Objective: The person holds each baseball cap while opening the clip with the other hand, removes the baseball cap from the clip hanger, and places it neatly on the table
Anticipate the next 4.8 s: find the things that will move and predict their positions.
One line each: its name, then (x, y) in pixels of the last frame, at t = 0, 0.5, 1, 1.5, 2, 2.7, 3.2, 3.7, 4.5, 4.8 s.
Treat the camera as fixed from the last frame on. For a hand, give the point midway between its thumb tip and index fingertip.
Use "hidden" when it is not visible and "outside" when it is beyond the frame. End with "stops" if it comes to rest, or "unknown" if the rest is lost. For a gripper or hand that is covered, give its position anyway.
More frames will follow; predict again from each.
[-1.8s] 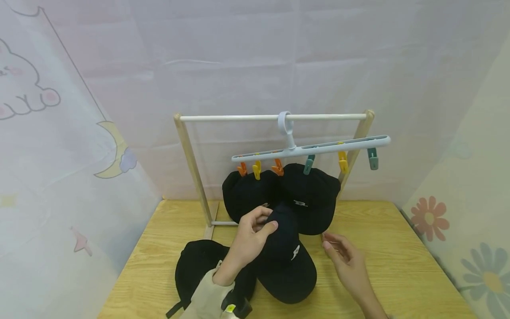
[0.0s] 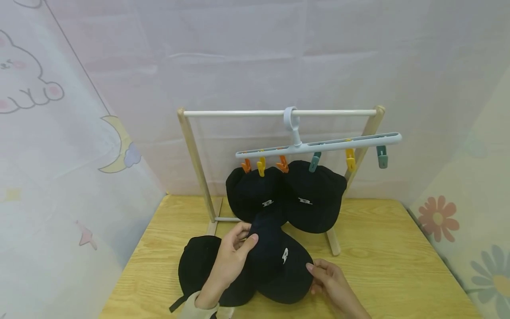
black baseball cap with white logo: (277, 261) (269, 263) (260, 260) (251, 259) (245, 261) (238, 265) (235, 266) (231, 268) stops
left hand: (263, 235) (253, 239) (240, 238) (231, 240) (225, 243) (217, 249) (215, 249) (210, 249) (212, 254) (214, 255)
right hand: (312, 270) (307, 268) (297, 265) (290, 263) (284, 264) (276, 265) (272, 263) (268, 264) (270, 267) (272, 267)

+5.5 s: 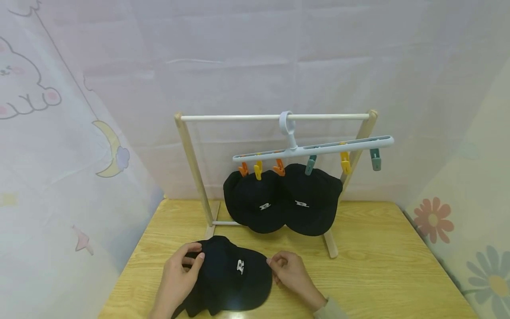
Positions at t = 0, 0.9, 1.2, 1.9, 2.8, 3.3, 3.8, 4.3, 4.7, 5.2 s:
left hand: (208, 252) (219, 238) (223, 235) (235, 227) (239, 220) (252, 217) (263, 213) (269, 208) (275, 205) (284, 198)
right hand: (273, 265) (282, 251) (287, 243) (299, 232) (312, 206) (319, 196) (321, 186) (320, 175) (316, 164) (313, 160)

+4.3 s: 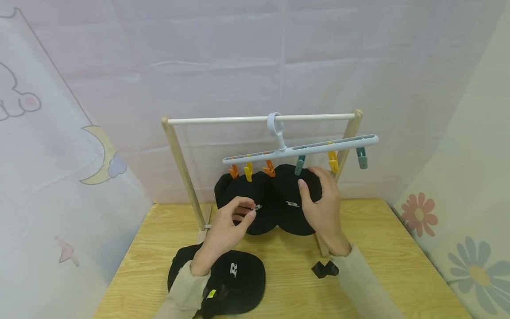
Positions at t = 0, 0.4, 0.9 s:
left hand: (260, 210) (266, 207) (274, 199)
right hand: (309, 175) (305, 164) (303, 160)

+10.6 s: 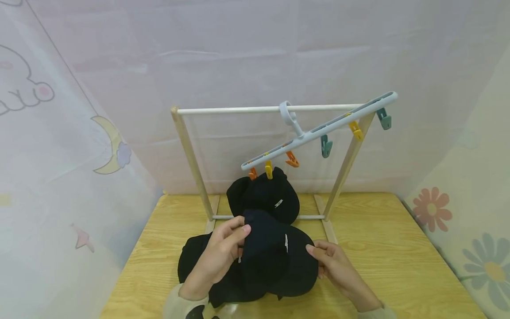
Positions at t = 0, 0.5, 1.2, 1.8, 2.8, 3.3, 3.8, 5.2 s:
black baseball cap with white logo: (276, 253) (269, 253) (258, 251) (252, 252) (247, 259) (247, 261) stops
left hand: (251, 234) (241, 237) (233, 231) (225, 237) (227, 243) (225, 241) (229, 248) (227, 233)
right hand: (315, 255) (310, 255) (297, 249) (287, 249) (282, 256) (280, 256) (281, 259) (287, 256)

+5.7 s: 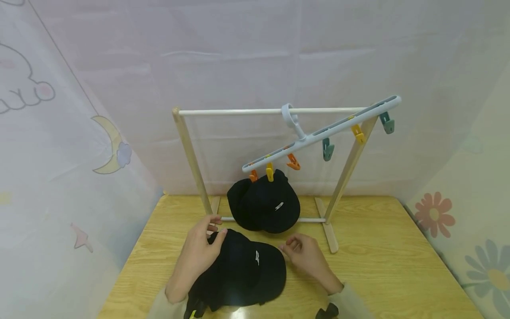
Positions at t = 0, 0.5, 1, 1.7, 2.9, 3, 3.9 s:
left hand: (229, 225) (232, 219) (236, 214) (238, 208) (248, 197) (249, 197) (256, 192)
right hand: (289, 248) (289, 235) (287, 223) (287, 206) (283, 185) (282, 184) (276, 172)

